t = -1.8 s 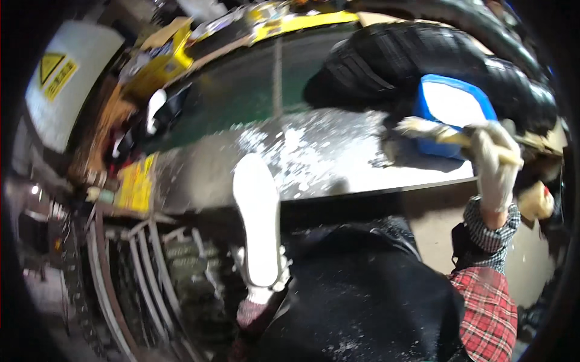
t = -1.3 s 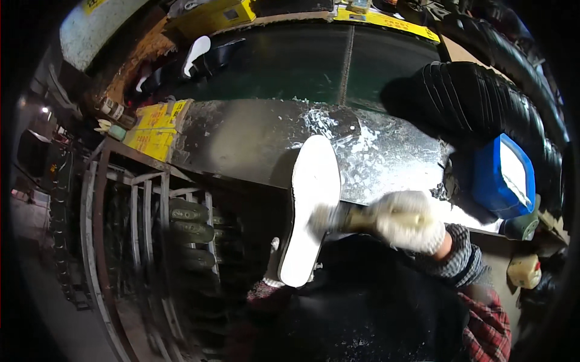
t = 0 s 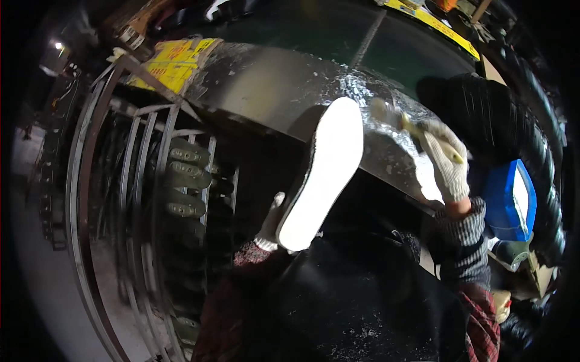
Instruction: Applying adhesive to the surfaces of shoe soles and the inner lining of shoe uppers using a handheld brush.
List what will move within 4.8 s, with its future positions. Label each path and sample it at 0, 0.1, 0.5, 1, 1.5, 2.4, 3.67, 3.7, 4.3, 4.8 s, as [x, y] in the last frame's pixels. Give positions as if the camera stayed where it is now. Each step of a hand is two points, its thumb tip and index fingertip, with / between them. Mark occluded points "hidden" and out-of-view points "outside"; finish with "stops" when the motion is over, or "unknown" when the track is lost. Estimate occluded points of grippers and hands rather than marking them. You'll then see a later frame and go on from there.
wooden-handled glue brush: [412, 129] [403, 126] [386, 195] [553, 258] hidden hidden [525, 255] [526, 254] [538, 221] [517, 197]
green shoe last with white sole: [323, 172] [316, 176] [276, 119] [220, 10] stops
black shoe upper: hidden hidden hidden hidden hidden hidden hidden hidden [319, 96] [303, 88]
stack of black shoe uppers: [480, 118] [480, 118] [480, 118] [480, 118] [488, 146] [474, 129] [482, 110] [483, 111] [474, 112] [474, 112]
left hand: [273, 189]/[311, 189] [268, 189]/[309, 192] [248, 131]/[293, 139] [265, 199]/[267, 208] [294, 172]/[296, 181] [276, 170]/[277, 184] [420, 63]/[420, 69] [422, 65]/[424, 70] [348, 135]/[352, 126] [332, 90]/[330, 51]
right hand: [422, 144]/[418, 131] [401, 137]/[396, 122] [393, 231]/[388, 214] [543, 280]/[551, 274] [550, 150]/[555, 151] [538, 125]/[541, 122] [522, 272]/[525, 260] [523, 272]/[526, 259] [540, 227]/[541, 222] [523, 227]/[523, 208]

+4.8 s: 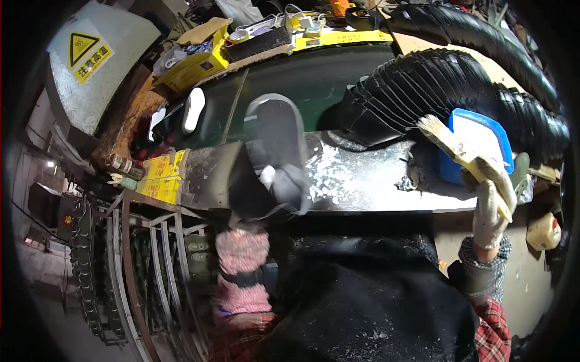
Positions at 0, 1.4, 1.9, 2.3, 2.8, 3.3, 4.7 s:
wooden-handled glue brush: [464, 158] [405, 165] [344, 216] [370, 153] [378, 180] [340, 203] [510, 172]
black shoe upper: [272, 158] [294, 184] [296, 197] [270, 191] [200, 118] stops
left hand: [267, 168]/[253, 143] [307, 201]/[312, 194] [304, 220]/[307, 200] [282, 205]/[287, 191] [226, 143]/[239, 136] [221, 263]/[219, 268] [273, 226]/[316, 233]
right hand: [484, 182]/[479, 163] [411, 180]/[412, 171] [364, 242]/[357, 210] [377, 165]/[376, 152] [388, 185]/[386, 177] [350, 206]/[356, 194] [519, 173]/[516, 170]

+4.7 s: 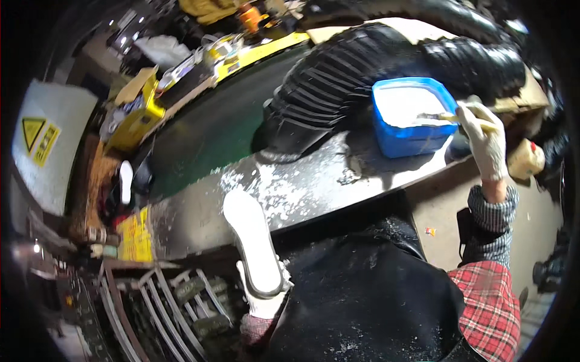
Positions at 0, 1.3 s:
wooden-handled glue brush: [451, 118] [270, 276]
left hand: [234, 263]/[274, 256] [234, 262]/[266, 246]
right hand: [462, 114]/[458, 112] [277, 268]/[277, 260]

